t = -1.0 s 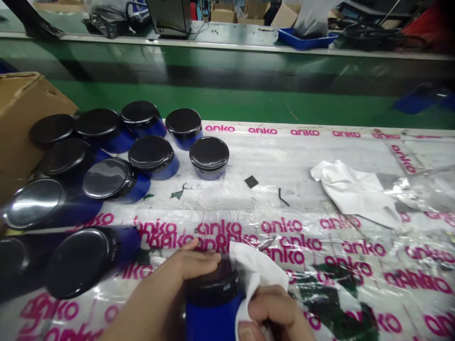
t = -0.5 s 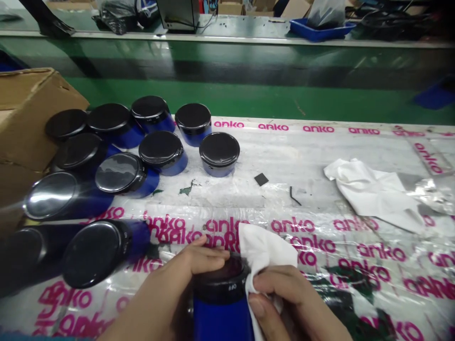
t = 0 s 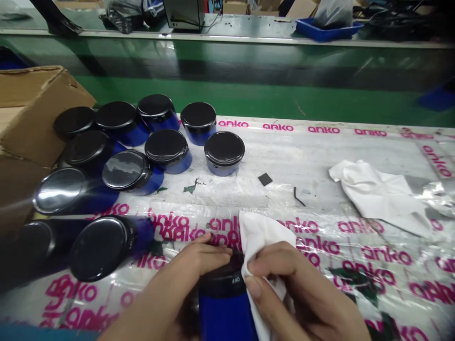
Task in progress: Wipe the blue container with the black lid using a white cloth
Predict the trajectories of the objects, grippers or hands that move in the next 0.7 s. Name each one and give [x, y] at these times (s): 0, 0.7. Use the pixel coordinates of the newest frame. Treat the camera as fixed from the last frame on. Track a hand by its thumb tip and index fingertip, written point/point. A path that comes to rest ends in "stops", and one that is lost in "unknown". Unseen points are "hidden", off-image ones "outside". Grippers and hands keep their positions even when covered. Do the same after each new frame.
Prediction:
blue container with black lid: [225, 299] [235, 301]
white cloth: [264, 248] [267, 262]
left hand: [218, 277]/[244, 264] [227, 319]/[243, 266]
right hand: [247, 274]/[249, 276] [249, 256]/[247, 258]

